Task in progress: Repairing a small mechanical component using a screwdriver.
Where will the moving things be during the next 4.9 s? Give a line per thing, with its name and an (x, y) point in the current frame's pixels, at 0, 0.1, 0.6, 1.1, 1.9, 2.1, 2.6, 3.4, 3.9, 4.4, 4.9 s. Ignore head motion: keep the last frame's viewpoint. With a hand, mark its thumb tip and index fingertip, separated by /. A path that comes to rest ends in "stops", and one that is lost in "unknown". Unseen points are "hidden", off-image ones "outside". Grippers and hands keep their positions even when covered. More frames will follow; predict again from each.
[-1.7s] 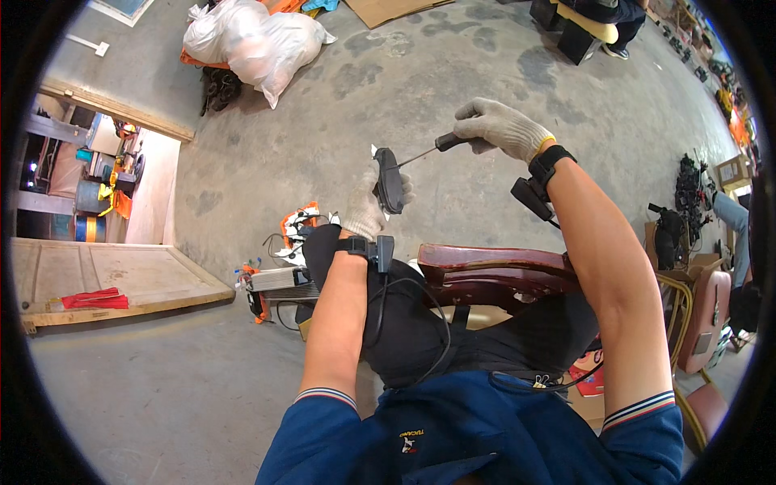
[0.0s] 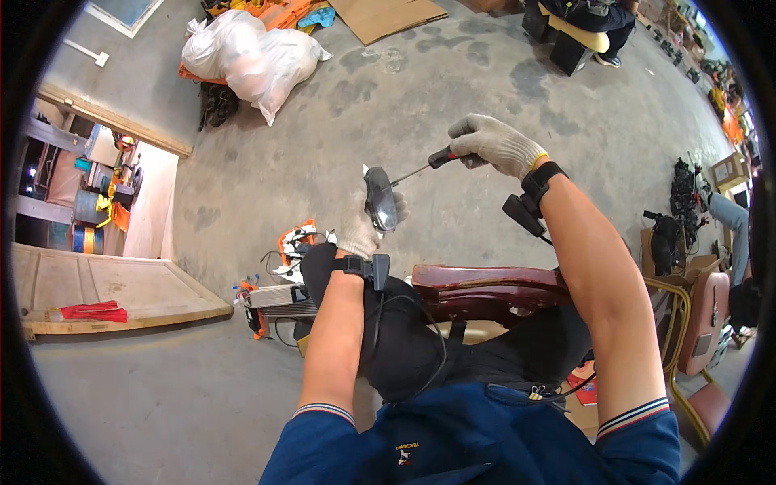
dark oval mechanical component: (381, 200) (380, 200) (377, 208) (359, 211) (366, 192) (366, 192) (370, 195) (363, 199) stops
black and red screwdriver: (438, 159) (439, 157) (439, 155) (424, 143) (427, 139) (424, 147) (437, 125) (410, 147) (406, 151) stops
left hand: (357, 184)/(387, 185) (354, 185)/(385, 186) (350, 194)/(384, 194) (330, 197)/(367, 194) (339, 178)/(373, 177) (343, 180)/(375, 176) (344, 179)/(378, 181) (340, 185)/(371, 184) stops
right hand: (455, 147)/(454, 138) (457, 147)/(454, 138) (457, 140)/(455, 141) (441, 133)/(442, 130) (445, 125)/(448, 121) (440, 137)/(442, 131) (445, 117)/(448, 110) (422, 131)/(425, 128) (417, 136)/(421, 131) (414, 137)/(423, 137) (405, 137)/(416, 126)

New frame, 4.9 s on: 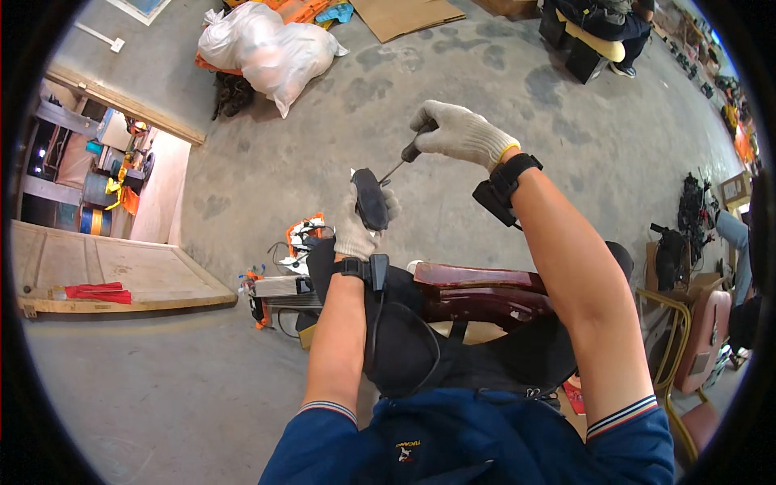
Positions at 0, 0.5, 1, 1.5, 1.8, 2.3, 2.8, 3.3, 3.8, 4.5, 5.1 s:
left hand: (348, 184)/(380, 186) (348, 184)/(379, 186) (349, 185)/(377, 186) (351, 186)/(379, 189) (351, 186)/(380, 188) (350, 186)/(380, 189) (352, 186)/(382, 189) (352, 186)/(381, 189) (352, 185)/(383, 190) (351, 187)/(381, 190) (367, 188)/(381, 191)
right hand: (415, 137)/(427, 128) (422, 138)/(426, 134) (421, 156)/(425, 136) (417, 131)/(427, 120) (419, 147)/(429, 136) (420, 142)/(431, 127) (422, 130)/(428, 122) (426, 134)/(430, 129) (424, 140)/(432, 131) (427, 129)/(429, 117) (420, 137)/(426, 133)

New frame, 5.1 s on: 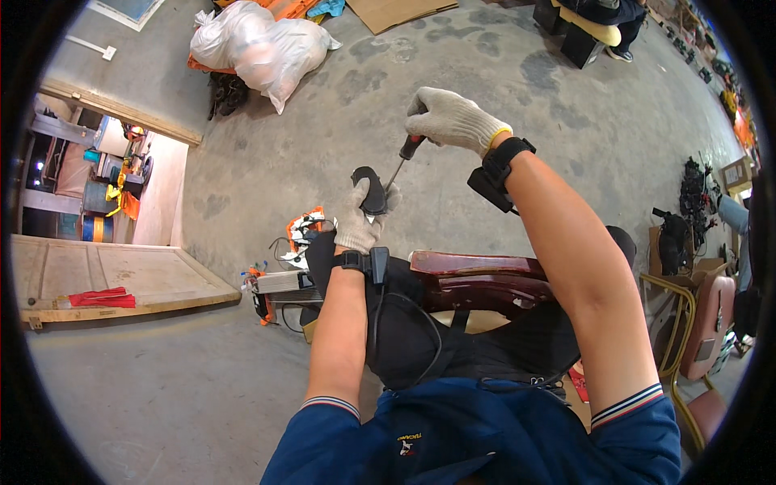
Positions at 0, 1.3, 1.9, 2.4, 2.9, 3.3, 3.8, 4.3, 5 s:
right hand: (414, 125)/(421, 121) (406, 137)/(417, 132) (411, 139)/(419, 131) (416, 141)/(422, 132) (416, 140)/(422, 132) (415, 145)/(425, 137) (413, 144)/(421, 133) (411, 136)/(419, 130) (417, 151)/(423, 137)

